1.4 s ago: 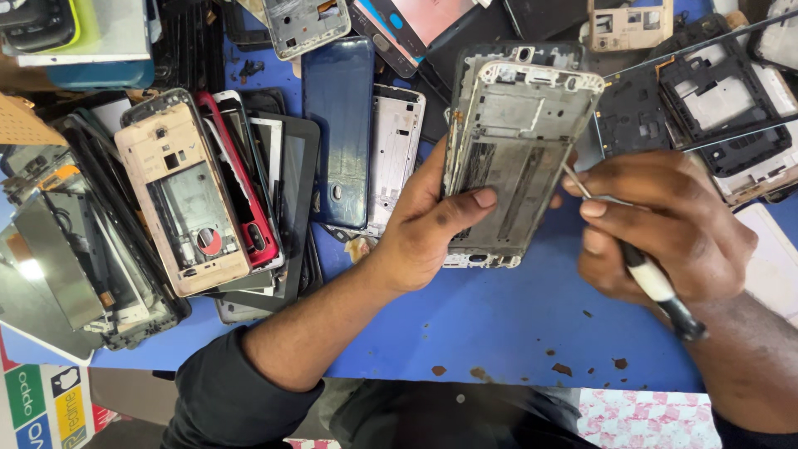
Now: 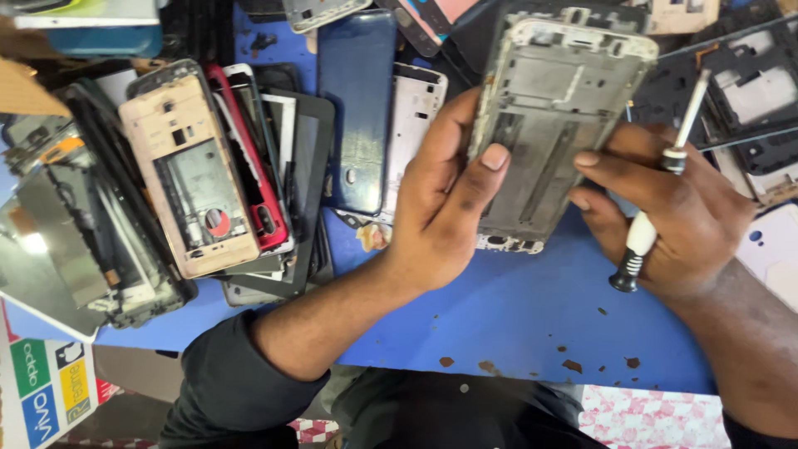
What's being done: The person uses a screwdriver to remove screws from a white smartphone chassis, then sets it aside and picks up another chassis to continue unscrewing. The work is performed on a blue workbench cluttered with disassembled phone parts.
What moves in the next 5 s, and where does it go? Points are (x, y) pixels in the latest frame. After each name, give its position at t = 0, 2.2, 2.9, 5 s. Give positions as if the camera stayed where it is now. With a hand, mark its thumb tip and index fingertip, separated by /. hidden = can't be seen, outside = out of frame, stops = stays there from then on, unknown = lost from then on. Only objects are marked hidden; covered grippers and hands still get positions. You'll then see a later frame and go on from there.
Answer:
white-edged gray smartphone chassis: (549, 131) (518, 104) (588, 74) hidden
black and white screwdriver: (657, 193) hidden (662, 213) (675, 235)
left hand: (497, 155)/(499, 107) (485, 132)/(505, 96) (495, 149)/(521, 116) (519, 146)/(513, 123)
right hand: (561, 191)/(598, 157) (662, 196)/(653, 183) (604, 175)/(635, 167) (670, 213)/(686, 190)

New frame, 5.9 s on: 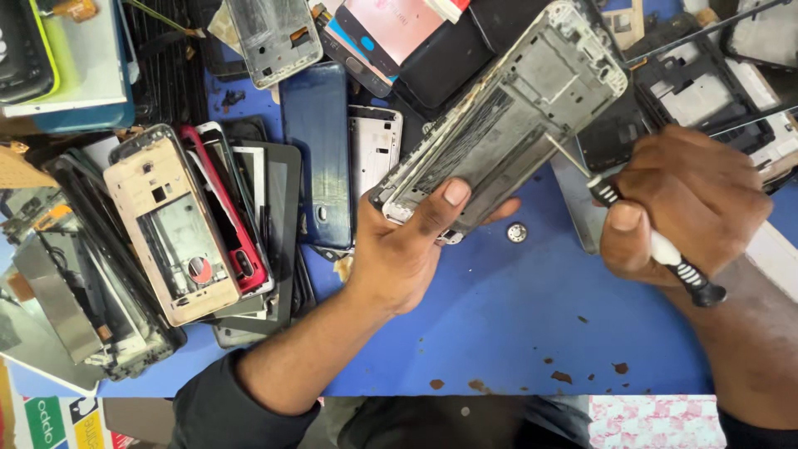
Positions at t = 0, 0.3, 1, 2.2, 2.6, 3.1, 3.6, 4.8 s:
white-edged gray smartphone chassis: (501, 125) (504, 128) (506, 138) (504, 142) (504, 143) (504, 138) (502, 136) (496, 133)
black and white screwdriver: (642, 227) (639, 229) (645, 224) (641, 224) (625, 233) (631, 233) (636, 223) (615, 236)
left hand: (457, 186)/(473, 143) (457, 190)/(474, 151) (459, 190)/(474, 158) (453, 189)/(471, 160) (451, 188)/(474, 162) (454, 190)/(476, 153) (454, 190)/(477, 150) (448, 190)/(469, 151)
right hand: (574, 218)/(584, 224) (608, 205)/(612, 210) (598, 198)/(609, 199) (583, 219)/(601, 223) (604, 209)/(611, 212) (610, 209)/(604, 205) (606, 208)/(610, 204) (573, 219)/(582, 212)

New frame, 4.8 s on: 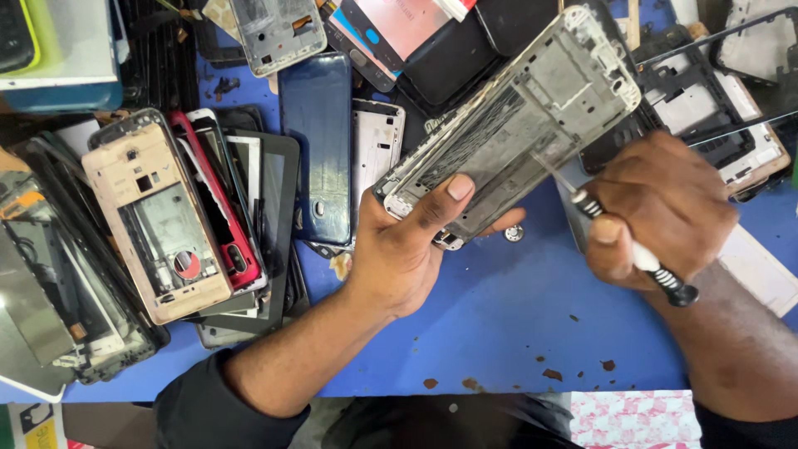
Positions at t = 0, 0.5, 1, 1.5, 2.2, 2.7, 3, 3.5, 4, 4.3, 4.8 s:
black and white screwdriver: (620, 234) (611, 239) (591, 244) (578, 245) (597, 238) (566, 255) (559, 261) (567, 258) (599, 237) (589, 243) (592, 239)
right hand: (581, 218)/(585, 211) (582, 223)/(581, 211) (580, 221)/(582, 219) (564, 219)/(573, 215) (564, 224)/(566, 218) (548, 234)/(553, 229) (543, 236)/(550, 221) (549, 233)/(559, 230) (587, 216)/(575, 194) (570, 216)/(561, 193) (563, 212)/(560, 200)

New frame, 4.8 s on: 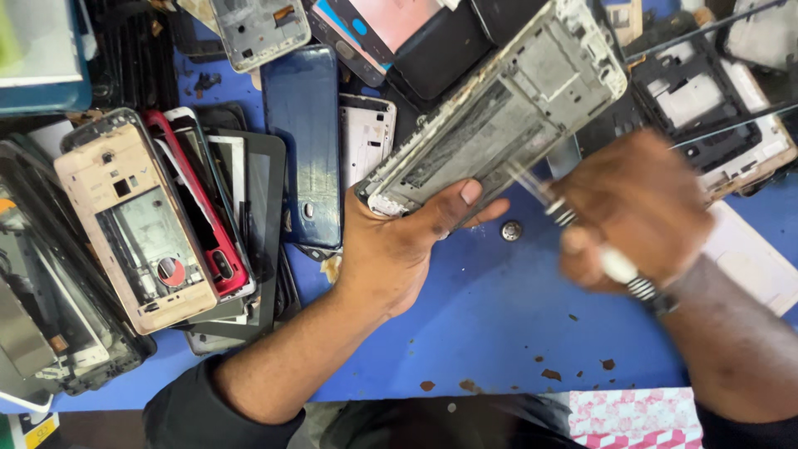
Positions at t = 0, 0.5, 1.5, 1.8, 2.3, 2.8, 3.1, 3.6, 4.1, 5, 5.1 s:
white-edged gray smartphone chassis: (496, 120) (526, 151) (492, 126) (474, 119) (485, 113) (489, 116) (493, 115) (495, 117) (495, 116) (488, 120) (490, 120)
black and white screwdriver: (594, 243) (646, 265) (611, 215) (589, 211) (600, 212) (592, 228) (598, 227) (614, 217) (600, 223) stops
left hand: (468, 190)/(468, 145) (480, 220)/(498, 182) (462, 184)/(466, 143) (451, 176)/(457, 139) (450, 175)/(460, 138) (448, 179)/(461, 137) (448, 179)/(461, 136) (445, 179)/(459, 132) (448, 179)/(466, 146) (448, 179)/(466, 138) (448, 179)/(465, 137)
right hand: (563, 215)/(560, 200) (612, 236)/(603, 209) (576, 187)/(582, 139) (555, 191)/(558, 141) (556, 183)/(556, 137) (560, 189)/(558, 149) (564, 193)/(564, 153) (567, 192)/(564, 144) (563, 198)/(564, 154) (567, 193)/(565, 148) (568, 192)/(567, 146)

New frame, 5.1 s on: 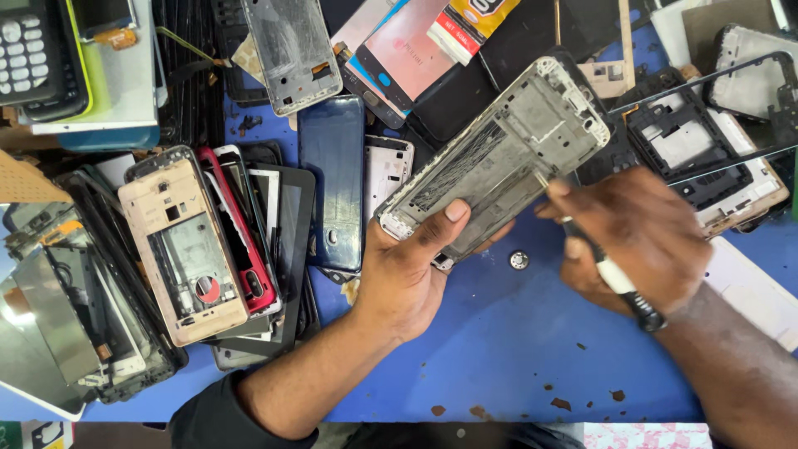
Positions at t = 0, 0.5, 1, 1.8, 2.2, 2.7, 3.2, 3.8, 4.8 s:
black and white screwdriver: (601, 256) (598, 257) (597, 254) (600, 253) (581, 269) (606, 249) (590, 256) (592, 255) (595, 250)
right hand: (568, 225)/(564, 185) (562, 225)/(555, 185) (567, 225)/(560, 189) (559, 226)/(554, 189) (556, 233)/(549, 197) (565, 225)/(561, 186) (562, 229)/(556, 187) (552, 238)/(546, 193) (542, 230)/(535, 190)

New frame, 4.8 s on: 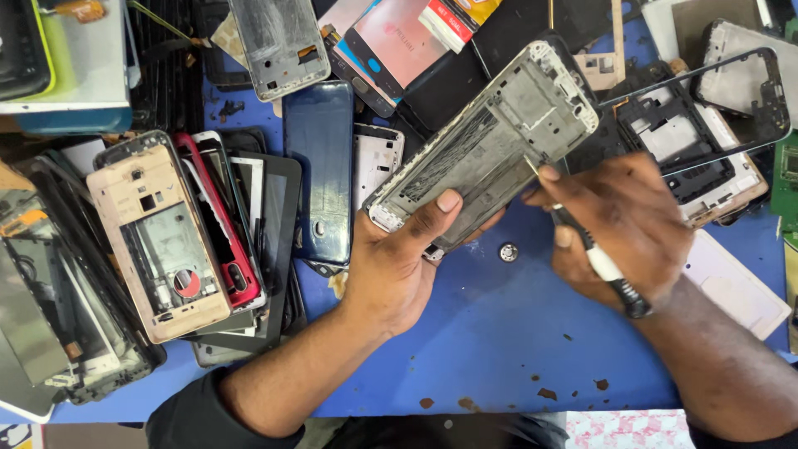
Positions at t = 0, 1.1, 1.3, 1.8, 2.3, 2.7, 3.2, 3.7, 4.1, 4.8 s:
black and white screwdriver: (589, 242) (552, 266) (545, 268) (560, 255) (572, 250) (546, 268) (553, 264) (570, 260) (590, 246) (586, 242)
right hand: (536, 222)/(530, 181) (529, 237)/(524, 193) (528, 235)/(519, 190) (528, 231)/(522, 187) (530, 232)/(523, 185) (535, 235)/(528, 195) (541, 232)/(535, 192) (546, 225)/(540, 185) (557, 217)/(552, 177) (547, 221)/(542, 177)

